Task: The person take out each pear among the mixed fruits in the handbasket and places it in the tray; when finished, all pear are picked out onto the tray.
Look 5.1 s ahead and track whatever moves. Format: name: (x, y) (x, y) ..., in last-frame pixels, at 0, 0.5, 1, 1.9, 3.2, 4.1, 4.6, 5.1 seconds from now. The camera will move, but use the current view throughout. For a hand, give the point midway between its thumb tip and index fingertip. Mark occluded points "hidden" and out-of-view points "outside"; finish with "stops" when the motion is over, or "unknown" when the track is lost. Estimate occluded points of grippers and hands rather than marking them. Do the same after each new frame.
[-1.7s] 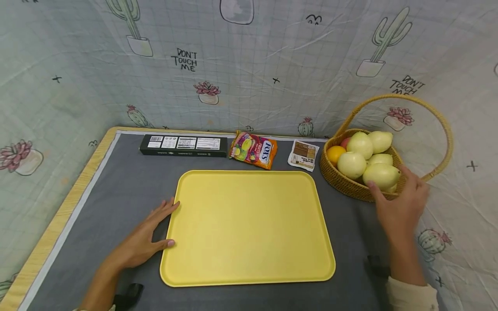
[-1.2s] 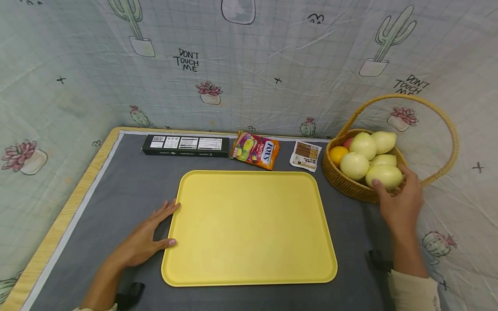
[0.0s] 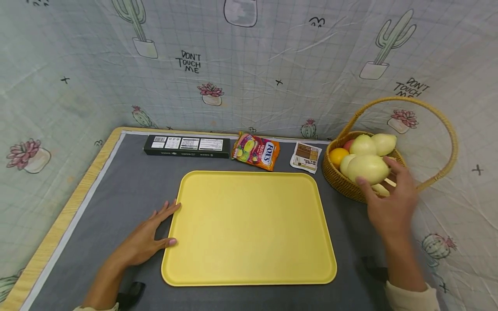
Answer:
pale green pear: (368, 169) (332, 173) (311, 180) (304, 185) stops
right hand: (370, 168) (333, 171) (309, 179) (301, 182) (347, 163) (355, 163) (355, 164) (358, 161)

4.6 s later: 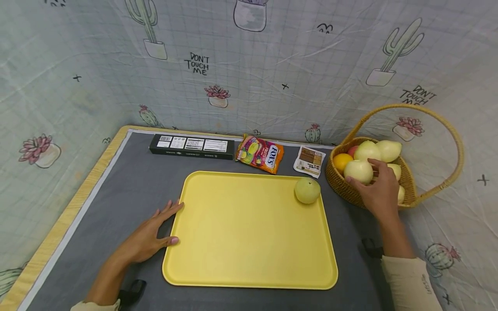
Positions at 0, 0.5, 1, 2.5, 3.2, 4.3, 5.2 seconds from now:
pale green pear: (359, 172) (363, 168) (351, 167) (297, 175) (287, 182) (280, 187) (279, 188)
right hand: (359, 169) (363, 166) (350, 164) (293, 175) (282, 182) (275, 187) (306, 158)

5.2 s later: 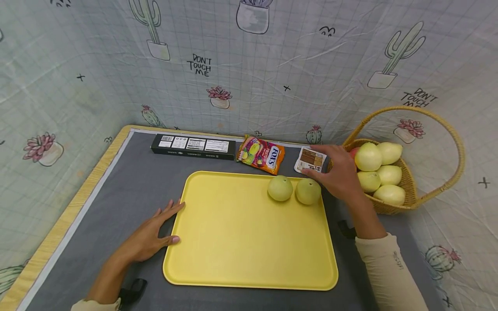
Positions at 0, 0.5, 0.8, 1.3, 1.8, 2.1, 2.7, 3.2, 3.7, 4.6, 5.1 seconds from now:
pale green pear: (368, 156) (368, 156) (368, 156) (369, 156) (368, 156) (367, 154) (353, 145) (330, 147) (302, 155) (260, 171) (253, 181)
right hand: (307, 159) (346, 149) (360, 147) (368, 147) (367, 150) (365, 148) (351, 141) (327, 144) (299, 154) (257, 172) (249, 181)

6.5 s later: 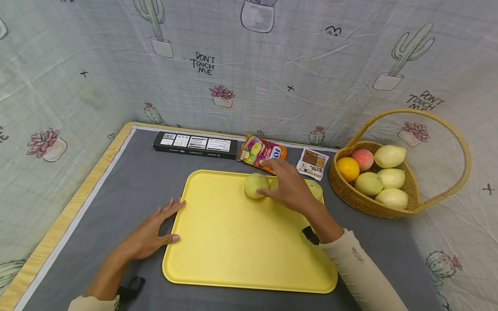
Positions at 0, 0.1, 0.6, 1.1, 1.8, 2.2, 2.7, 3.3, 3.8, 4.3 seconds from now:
right hand: (258, 178) (262, 175) (292, 165) (322, 166) (358, 171) (379, 159) (390, 151) stops

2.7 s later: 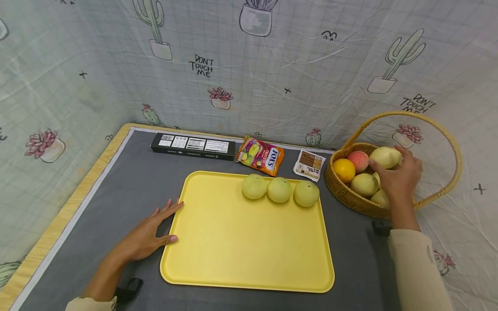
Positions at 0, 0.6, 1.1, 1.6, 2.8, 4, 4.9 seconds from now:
pale green pear: (385, 158) (385, 158) (384, 158) (385, 158) (346, 159) (317, 208) (309, 220)
right hand: (385, 152) (387, 150) (384, 150) (384, 151) (342, 157) (314, 211) (305, 224)

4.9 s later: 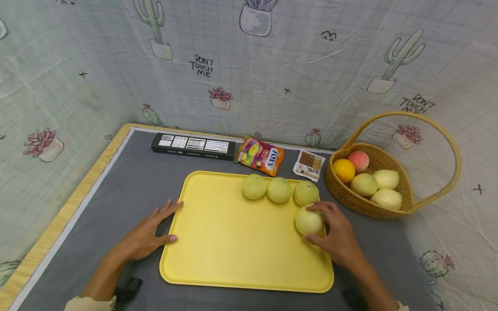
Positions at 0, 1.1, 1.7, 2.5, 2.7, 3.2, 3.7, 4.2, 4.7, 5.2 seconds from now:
pale green pear: (364, 185) (364, 185) (364, 185) (364, 185) (364, 185) (364, 184) (364, 183) (367, 177) (354, 173) (323, 184)
right hand: (304, 224) (312, 220) (350, 187) (366, 174) (364, 176) (360, 179) (361, 179) (367, 174) (354, 171) (321, 185)

